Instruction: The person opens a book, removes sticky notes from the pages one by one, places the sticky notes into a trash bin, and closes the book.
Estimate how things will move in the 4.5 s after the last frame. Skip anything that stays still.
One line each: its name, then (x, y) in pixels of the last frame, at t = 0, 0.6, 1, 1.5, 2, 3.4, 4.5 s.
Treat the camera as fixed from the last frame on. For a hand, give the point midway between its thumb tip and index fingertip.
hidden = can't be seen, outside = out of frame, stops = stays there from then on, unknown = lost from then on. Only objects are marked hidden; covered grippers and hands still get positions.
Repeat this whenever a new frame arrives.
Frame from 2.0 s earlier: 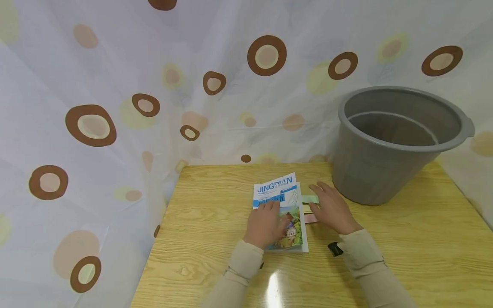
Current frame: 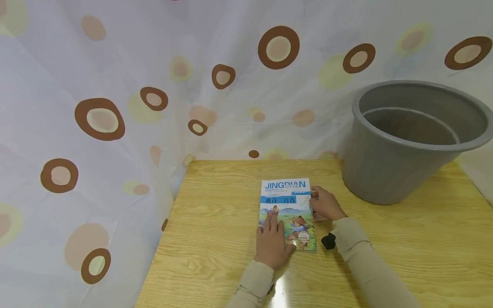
blue and white paperback book: (287, 213) (287, 214) (287, 212) (283, 211) (277, 211) (271, 212) (271, 213)
left hand: (292, 229) (291, 230) (293, 229) (310, 225) (290, 231) (273, 222) (273, 223)
right hand: (315, 190) (314, 189) (312, 183) (292, 182) (272, 190) (283, 221) (288, 207)

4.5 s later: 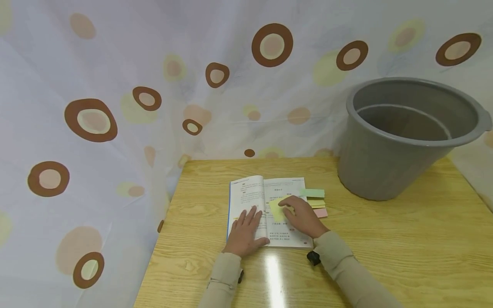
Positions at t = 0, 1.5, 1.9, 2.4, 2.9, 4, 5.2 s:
yellow square sticky note: (280, 208) (278, 209) (280, 210) (286, 203) (302, 175) (424, 107) hidden
right hand: (284, 205) (287, 204) (288, 205) (295, 198) (312, 172) (440, 106) (418, 99)

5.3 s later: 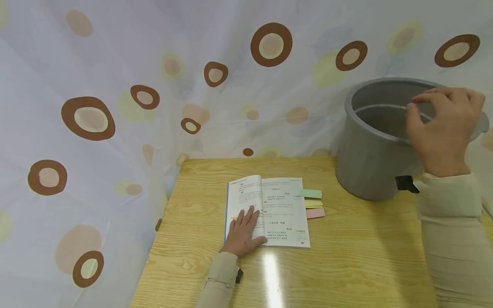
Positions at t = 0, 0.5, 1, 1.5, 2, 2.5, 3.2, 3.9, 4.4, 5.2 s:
green sticky note strip: (310, 193) (310, 193) (310, 193) (310, 193) (305, 193) (304, 194) (304, 193) (308, 172) (346, 129) (414, 111)
right hand: (415, 100) (363, 125) (324, 160) (312, 186) (307, 187) (307, 191) (306, 190) (303, 170) (345, 131) (418, 111)

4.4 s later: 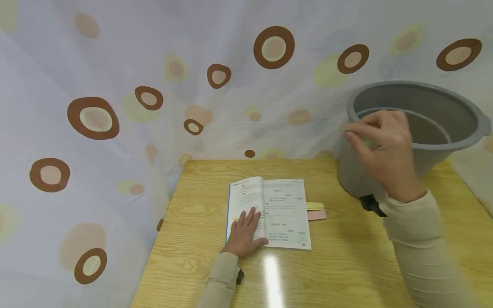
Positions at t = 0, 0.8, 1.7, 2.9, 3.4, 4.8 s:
green sticky note strip: (347, 129) (415, 113) hidden hidden hidden hidden
right hand: (346, 132) (420, 114) (433, 109) (398, 154) (341, 178) (311, 202)

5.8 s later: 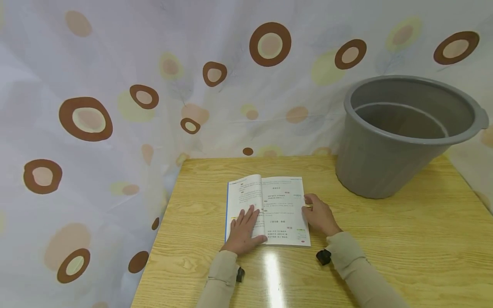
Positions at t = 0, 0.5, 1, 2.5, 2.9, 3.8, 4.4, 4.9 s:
right hand: (307, 199) (311, 192) (298, 194) (254, 232) (259, 232) (269, 231) (270, 232) (277, 226)

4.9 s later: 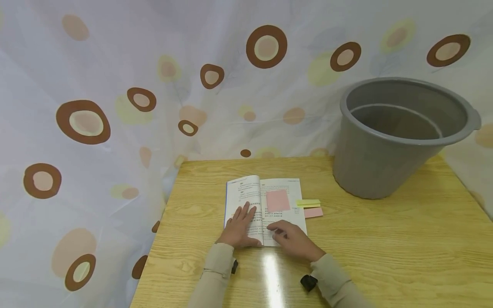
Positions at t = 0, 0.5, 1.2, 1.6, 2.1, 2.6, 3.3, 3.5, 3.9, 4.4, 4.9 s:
yellow sticky note strip: (308, 204) (308, 204) (304, 202) (302, 203) (301, 203) (302, 202) (313, 195) (319, 187) (342, 165) (405, 117) (404, 121)
right hand: (275, 227) (306, 198) (305, 199) (306, 201) (306, 201) (307, 199) (319, 189) (325, 183) (348, 163) (414, 114) (410, 115)

